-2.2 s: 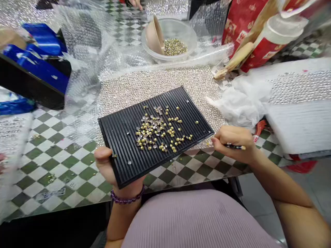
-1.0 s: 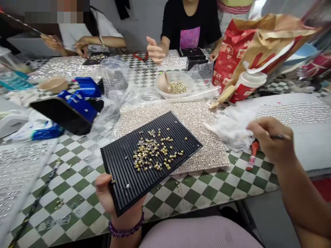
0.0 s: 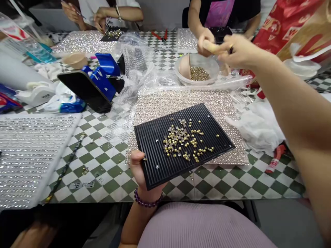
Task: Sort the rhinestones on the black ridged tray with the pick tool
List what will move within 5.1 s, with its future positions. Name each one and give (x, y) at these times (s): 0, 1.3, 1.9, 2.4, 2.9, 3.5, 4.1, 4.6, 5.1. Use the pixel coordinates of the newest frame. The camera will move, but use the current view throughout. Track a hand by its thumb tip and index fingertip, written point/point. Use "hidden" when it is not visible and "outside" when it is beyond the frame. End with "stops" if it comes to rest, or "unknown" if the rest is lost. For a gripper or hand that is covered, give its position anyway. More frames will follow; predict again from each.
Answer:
black ridged tray: (182, 143) (174, 141) (177, 142) (178, 143) (193, 147) (199, 149) (181, 143) (176, 143) (174, 144)
yellow-tipped pick tool: (231, 50) (270, 160) (253, 165) (253, 165) (270, 152) (265, 141) (261, 163) (277, 157) (276, 155)
left hand: (138, 150)/(152, 129) (136, 143)/(144, 126) (145, 141)/(147, 123) (144, 143)/(146, 126) (161, 150)/(167, 129) (164, 151)/(170, 133) (147, 142)/(150, 124) (143, 143)/(147, 126) (143, 142)/(147, 125)
right hand: (226, 40)/(222, 47) (254, 151)/(273, 165) (239, 157)/(253, 169) (238, 159)/(250, 168) (247, 141)/(256, 149) (251, 125)/(268, 144) (246, 155)/(261, 167) (268, 143)/(276, 160) (267, 143)/(273, 157)

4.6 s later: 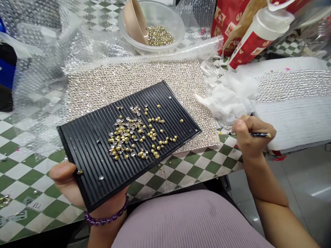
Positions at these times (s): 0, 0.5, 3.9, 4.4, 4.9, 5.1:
black ridged tray: (129, 140) (128, 140) (129, 141) (130, 142) (152, 144) (152, 146)
yellow-tipped pick tool: (245, 134) (244, 132) (243, 139) (243, 141) (230, 139) (219, 138)
left hand: (57, 156)/(60, 125) (56, 154)/(61, 123) (58, 157)/(98, 123) (54, 153)/(77, 126) (93, 157)/(101, 131) (99, 161)/(109, 132)
right hand: (236, 121)/(244, 137) (236, 120)/(241, 134) (232, 131)/(244, 143) (232, 134)/(243, 145) unknown

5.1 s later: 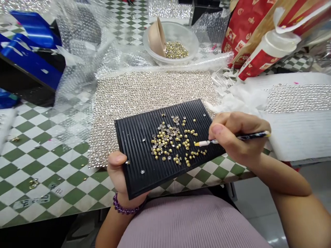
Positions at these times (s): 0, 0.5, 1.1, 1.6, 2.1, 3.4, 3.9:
black ridged tray: (168, 145) (172, 148) (152, 139) (152, 139) (156, 140) (159, 139) (146, 134)
yellow-tipped pick tool: (233, 139) (211, 124) (251, 144) (241, 149) (274, 142) (285, 132) (233, 148)
left hand: (125, 152)/(135, 129) (129, 157)/(141, 130) (106, 149)/(108, 121) (103, 143)/(113, 120) (109, 144)/(116, 121) (108, 151)/(115, 124) (82, 146)/(90, 120)
right hand: (213, 127)/(237, 146) (194, 115)/(217, 130) (242, 131)/(253, 147) (228, 141)/(245, 152) (263, 128)/(267, 144) (275, 111)/(281, 134) (220, 141)/(237, 151)

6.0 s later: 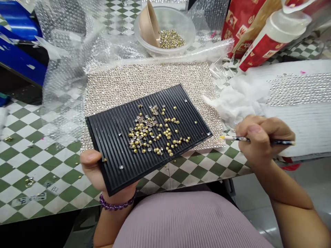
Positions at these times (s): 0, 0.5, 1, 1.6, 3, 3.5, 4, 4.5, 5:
black ridged tray: (148, 134) (150, 137) (149, 137) (144, 135) (161, 141) (166, 145) (144, 136) (148, 136) (154, 138)
yellow-tipped pick tool: (257, 140) (258, 135) (258, 134) (248, 145) (225, 130) (200, 121) (243, 147) (238, 148) (274, 133)
left hand: (92, 143)/(98, 116) (97, 145)/(97, 121) (98, 146)/(98, 121) (81, 142)/(86, 115) (111, 154)/(115, 125) (116, 155)/(128, 125) (94, 154)/(94, 124) (96, 147)/(98, 121) (104, 151)/(111, 123)
right hand: (244, 126)/(259, 142) (228, 124)/(260, 140) (234, 118)/(260, 140) (234, 135)/(251, 148) (199, 115)/(232, 130) (180, 110)/(212, 125) (227, 135)/(246, 149) (221, 139)/(238, 151) (270, 104)/(275, 128)

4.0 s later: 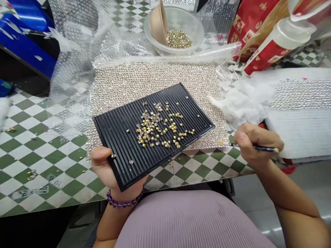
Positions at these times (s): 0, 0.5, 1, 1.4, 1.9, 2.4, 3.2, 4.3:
black ridged tray: (153, 132) (156, 132) (163, 135) (172, 140) (173, 140) (149, 129) (152, 130) (181, 146)
yellow-tipped pick tool: (249, 147) (244, 148) (287, 131) (216, 119) (234, 116) (249, 138) (244, 140) (222, 126)
left hand: (105, 147)/(107, 117) (107, 141)/(110, 115) (115, 144)/(123, 117) (124, 148)/(137, 121) (123, 147)/(136, 121) (92, 141)/(98, 114) (101, 139)/(105, 116) (135, 149)/(148, 128)
right hand: (233, 135)/(252, 148) (227, 139)/(244, 150) (285, 104)/(287, 126) (194, 105)/(224, 124) (218, 96)/(245, 120) (242, 126)/(251, 141) (236, 129)/(244, 143) (201, 114)/(231, 130)

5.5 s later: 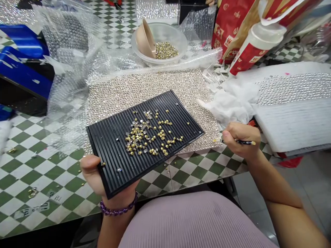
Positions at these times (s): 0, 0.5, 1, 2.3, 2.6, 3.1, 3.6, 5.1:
black ridged tray: (144, 139) (158, 143) (167, 149) (150, 141) (144, 138) (146, 139) (149, 140) (150, 141)
yellow-tipped pick tool: (234, 142) (266, 129) (198, 130) (271, 132) (241, 142) (234, 147) (244, 144) (245, 140)
left hand: (89, 152)/(96, 126) (110, 157)/(116, 130) (122, 160)/(132, 134) (103, 156)/(108, 129) (93, 154)/(96, 127) (96, 151)/(101, 125) (101, 155)/(104, 128) (103, 156)/(107, 131)
right hand: (223, 135)/(237, 144) (248, 113)/(256, 132) (177, 121)/(208, 134) (254, 113)/(276, 134) (225, 136)/(243, 144) (223, 142)/(238, 151) (230, 136)/(248, 148) (232, 127)/(252, 142)

